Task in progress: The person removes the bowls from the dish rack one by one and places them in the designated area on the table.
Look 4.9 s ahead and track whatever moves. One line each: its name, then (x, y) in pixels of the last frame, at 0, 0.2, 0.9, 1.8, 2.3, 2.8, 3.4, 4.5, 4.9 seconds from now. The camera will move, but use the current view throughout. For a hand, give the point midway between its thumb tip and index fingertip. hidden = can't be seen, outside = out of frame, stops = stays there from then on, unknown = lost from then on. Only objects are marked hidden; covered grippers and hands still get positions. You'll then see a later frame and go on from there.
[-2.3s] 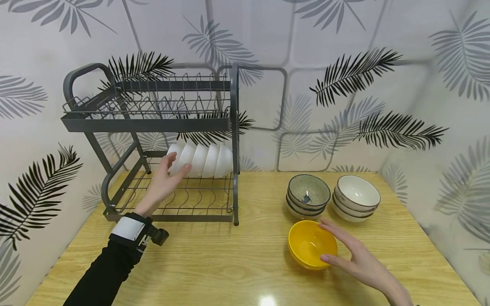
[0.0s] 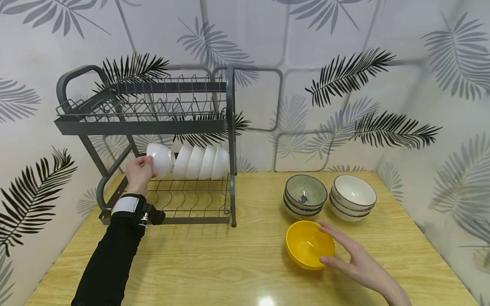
white bowl: (160, 160) (157, 160) (169, 166) (225, 199) (257, 218) (257, 220) (287, 217) (337, 224) (352, 229)
left hand: (161, 157) (158, 157) (169, 166) (221, 199) (254, 219) (254, 223) (252, 215) (248, 216) (247, 217)
right hand: (314, 235) (314, 234) (309, 229) (288, 216) (271, 212) (270, 226) (294, 230) (336, 236) (346, 242)

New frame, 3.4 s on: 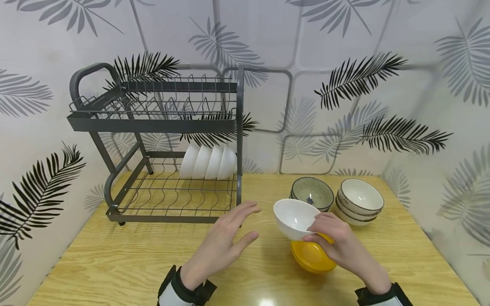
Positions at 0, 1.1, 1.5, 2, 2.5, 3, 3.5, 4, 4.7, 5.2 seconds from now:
white bowl: (296, 218) (346, 227) (361, 232) (366, 243) (369, 250) (373, 250) (372, 250) (375, 253) stops
left hand: (260, 216) (255, 217) (254, 217) (253, 218) (253, 218) (253, 218) (249, 218) (234, 212) (210, 195) (197, 182)
right hand: (302, 232) (344, 239) (354, 246) (351, 255) (351, 260) (353, 262) (350, 258) (343, 248) (329, 245) (317, 245)

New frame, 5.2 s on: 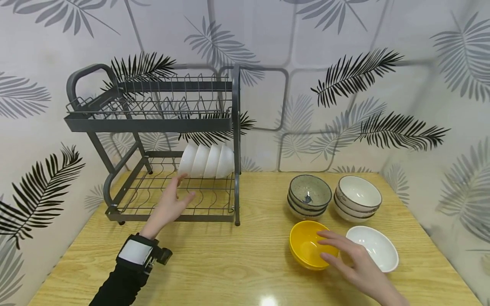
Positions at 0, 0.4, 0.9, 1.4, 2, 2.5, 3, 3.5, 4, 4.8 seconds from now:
white bowl: (187, 160) (187, 160) (187, 160) (188, 158) (187, 159) (183, 159) (180, 158) (184, 158) (189, 160) (205, 176)
left hand: (196, 181) (191, 173) (190, 167) (193, 162) (188, 161) (184, 159) (180, 160) (183, 162) (187, 168) (201, 182)
right hand: (315, 242) (307, 243) (300, 243) (293, 242) (294, 243) (293, 244) (293, 242) (294, 241) (295, 240) (295, 232)

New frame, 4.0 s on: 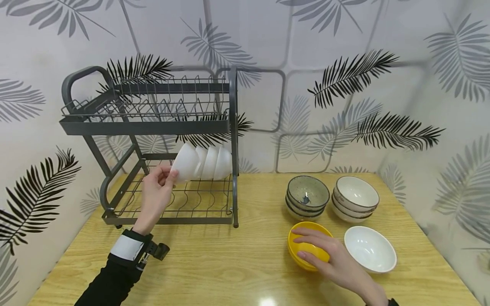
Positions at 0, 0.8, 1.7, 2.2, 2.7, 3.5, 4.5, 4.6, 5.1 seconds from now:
white bowl: (186, 162) (203, 178) (232, 196) (239, 203) (244, 210) (258, 223) (286, 223) (294, 222) (329, 219)
left hand: (184, 170) (199, 184) (224, 203) (230, 209) (237, 216) (252, 229) (256, 228) (254, 227) (248, 226)
right hand: (294, 241) (293, 233) (291, 227) (290, 225) (289, 214) (270, 221) (294, 237) (301, 236) (331, 234)

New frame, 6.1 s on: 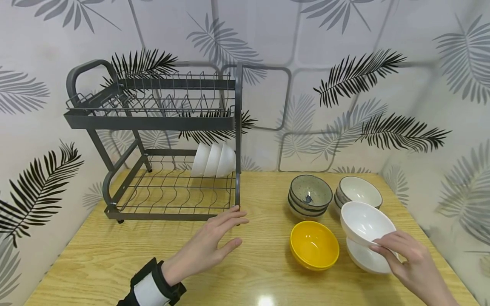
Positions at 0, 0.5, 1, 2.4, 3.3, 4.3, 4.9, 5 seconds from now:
white bowl: (367, 225) (370, 234) (368, 238) (363, 242) (364, 241) stops
right hand: (364, 242) (366, 249) (364, 252) (361, 252) (358, 259) (341, 242) (322, 239) (321, 239)

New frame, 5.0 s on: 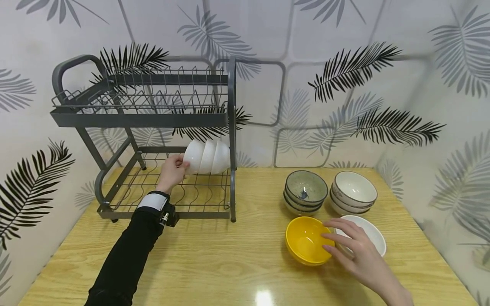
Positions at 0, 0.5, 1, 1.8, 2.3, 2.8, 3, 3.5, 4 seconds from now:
white bowl: (193, 157) (187, 157) (183, 159) (211, 179) (228, 191) (241, 204) (246, 210) (253, 217) (257, 219)
left hand: (194, 161) (188, 160) (185, 167) (208, 187) (226, 204) (238, 216) (241, 220) (249, 229) (251, 232)
right hand: (316, 235) (317, 236) (316, 234) (308, 229) (305, 228) (297, 226) (291, 224) (284, 226) (282, 228)

